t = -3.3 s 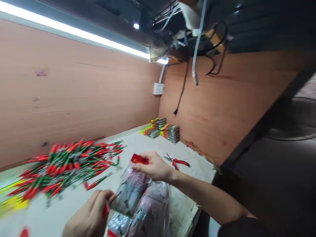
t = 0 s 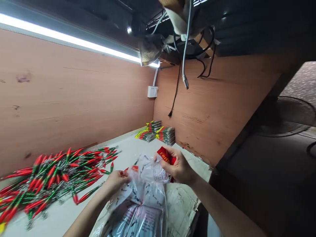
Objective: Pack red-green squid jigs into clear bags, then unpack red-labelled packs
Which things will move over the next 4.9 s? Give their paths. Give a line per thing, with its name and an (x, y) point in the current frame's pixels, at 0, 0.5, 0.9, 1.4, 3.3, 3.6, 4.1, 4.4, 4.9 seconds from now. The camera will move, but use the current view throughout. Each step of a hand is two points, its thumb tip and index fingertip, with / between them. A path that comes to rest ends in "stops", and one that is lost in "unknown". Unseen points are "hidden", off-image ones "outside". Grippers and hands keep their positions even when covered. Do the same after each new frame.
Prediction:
red-labelled jig pack: (157, 166) hidden hidden hidden (172, 168) hidden hidden hidden hidden
red-labelled jig pack: (129, 184) (113, 228) (111, 230) (125, 200) hidden hidden hidden hidden hidden
red-labelled jig pack: hidden hidden hidden hidden (129, 207) (123, 217) (118, 221) (121, 226) (127, 216)
empty red-labelled wrapper: outside outside outside outside (113, 212) outside outside outside outside
left hand: (133, 179)/(128, 181) (104, 219)/(103, 222) outside outside/(85, 230) (129, 183)/(126, 188) (117, 197)/(120, 195) outside/(102, 235) outside outside/(93, 236)
right hand: (159, 163)/(158, 161) (115, 217)/(130, 218) (114, 214)/(123, 221) (127, 184)/(135, 189) (172, 144)/(167, 151) (128, 208)/(130, 205) (130, 206)/(122, 212) (138, 213)/(127, 212) (150, 204)/(138, 203)

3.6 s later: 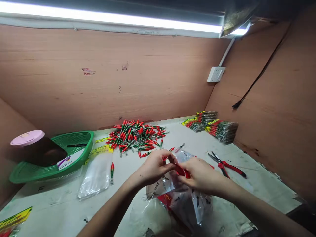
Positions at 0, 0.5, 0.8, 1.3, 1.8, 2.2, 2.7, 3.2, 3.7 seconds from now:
red-labelled jig pack: (175, 181) (172, 181) (176, 185) (184, 181) (184, 174) (180, 184) (181, 184) (193, 172) (180, 182)
empty red-labelled wrapper: (156, 186) (138, 203) (141, 210) (140, 212) (145, 191) (153, 192) (141, 213) (132, 216) (143, 212)
left hand: (172, 165)/(174, 164) (161, 187)/(159, 183) (163, 185)/(158, 189) (159, 188)/(158, 179) (155, 183)/(157, 186) (160, 184)/(162, 188) (160, 189)/(156, 185) (145, 184)/(144, 189) (153, 175)/(151, 184)
right hand: (179, 177)/(179, 176) (184, 176)/(175, 177) (193, 185)/(181, 179) (207, 185)/(194, 178) (196, 172)/(203, 184) (191, 176)/(201, 189) (189, 176)/(200, 188) (197, 161)/(198, 168) (187, 168)/(194, 180)

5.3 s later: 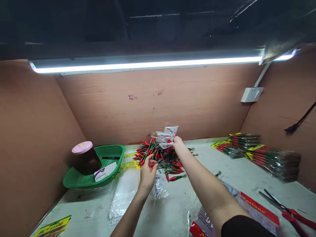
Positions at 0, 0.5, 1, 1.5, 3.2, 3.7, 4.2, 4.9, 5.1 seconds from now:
red-labelled jig pack: hidden hidden outside outside (209, 163) outside outside outside outside
empty red-labelled wrapper: (158, 188) (176, 232) hidden hidden hidden hidden hidden hidden hidden
red-labelled jig pack: hidden hidden (222, 236) (176, 224) (160, 136) (159, 146) (187, 195) (180, 230) (191, 236)
red-labelled jig pack: hidden hidden hidden hidden hidden hidden hidden (196, 207) (218, 218)
left hand: (158, 162)/(155, 156) (189, 206)/(193, 206) (202, 235)/(208, 236) (175, 181)/(174, 181) (157, 128)/(153, 128) (160, 139)/(158, 140) (213, 202)/(217, 206) (187, 185)/(188, 187) (200, 192)/(198, 203)

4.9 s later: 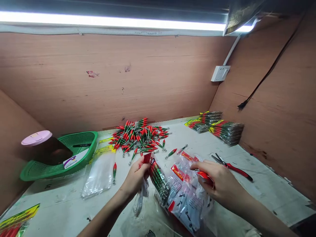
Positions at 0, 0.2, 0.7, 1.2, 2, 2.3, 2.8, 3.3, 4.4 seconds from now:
large clear bag of red-labelled packs: (188, 197) (188, 197) (188, 197) (188, 197) (188, 197) (188, 197) (194, 198) (191, 183) (191, 183)
red-labelled jig pack: (205, 191) (207, 196) (206, 194) (165, 129) (209, 184) (202, 211) (210, 202) (201, 220) (212, 196)
red-labelled jig pack: (157, 176) (168, 181) (166, 185) (151, 124) (137, 135) (138, 149) (141, 174) (146, 211) hidden
red-labelled jig pack: hidden hidden hidden hidden hidden hidden (190, 176) (161, 176) (174, 182)
left hand: (151, 161)/(153, 162) (157, 165)/(158, 173) (152, 177)/(158, 176) (146, 120)/(145, 121) (133, 124)/(129, 125) (164, 192)/(174, 186) (186, 181)/(186, 163) (154, 173)/(149, 176) (156, 181)/(149, 188)
right hand: (198, 177)/(191, 173) (190, 185)/(184, 179) (191, 177)/(199, 186) (162, 118)/(164, 120) (202, 188)/(203, 188) (199, 210)/(185, 192) (209, 202)/(205, 201) (183, 203)/(181, 191) (205, 186)/(197, 187)

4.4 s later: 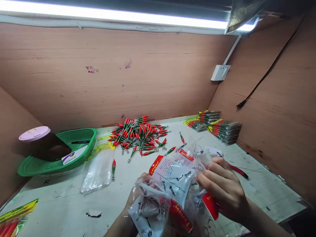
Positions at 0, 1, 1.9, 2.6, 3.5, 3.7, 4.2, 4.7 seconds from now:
red-labelled jig pack: (210, 191) (141, 122) (217, 182) (195, 213) (210, 209) (200, 213) (161, 137) (180, 134)
red-labelled jig pack: (173, 178) (121, 123) hidden hidden hidden hidden hidden hidden
red-labelled jig pack: hidden hidden hidden (152, 204) (159, 196) (159, 199) (143, 144) (95, 122)
left hand: (155, 177)/(148, 184) (115, 117)/(112, 118) (172, 193)/(175, 198) (146, 178)/(140, 182) (149, 186)/(136, 182) (149, 185)/(136, 187) (138, 137)/(136, 138) (93, 118)/(90, 124)
right hand: (203, 182)/(195, 182) (141, 111)/(143, 113) (214, 184)/(203, 176) (177, 212)/(178, 209) (192, 217)/(201, 207) (189, 217)/(195, 216) (157, 130)/(163, 136) (168, 146)/(169, 149)

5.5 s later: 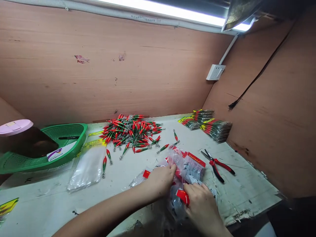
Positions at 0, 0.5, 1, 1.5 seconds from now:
large clear bag of red-labelled packs: (184, 181) (190, 178) (190, 172) (189, 167)
red-labelled jig pack: (183, 199) (199, 210) (212, 192) (188, 190)
red-labelled jig pack: (142, 178) (154, 170) hidden hidden
red-labelled jig pack: (177, 168) (181, 162) (174, 170) (168, 187)
left hand: (167, 186)/(175, 172) (181, 168)/(182, 167) (162, 158)/(165, 160) (158, 172)/(150, 165)
right hand: (182, 192)/(186, 199) (192, 203)/(195, 207) (207, 183)/(210, 189) (175, 186)/(185, 192)

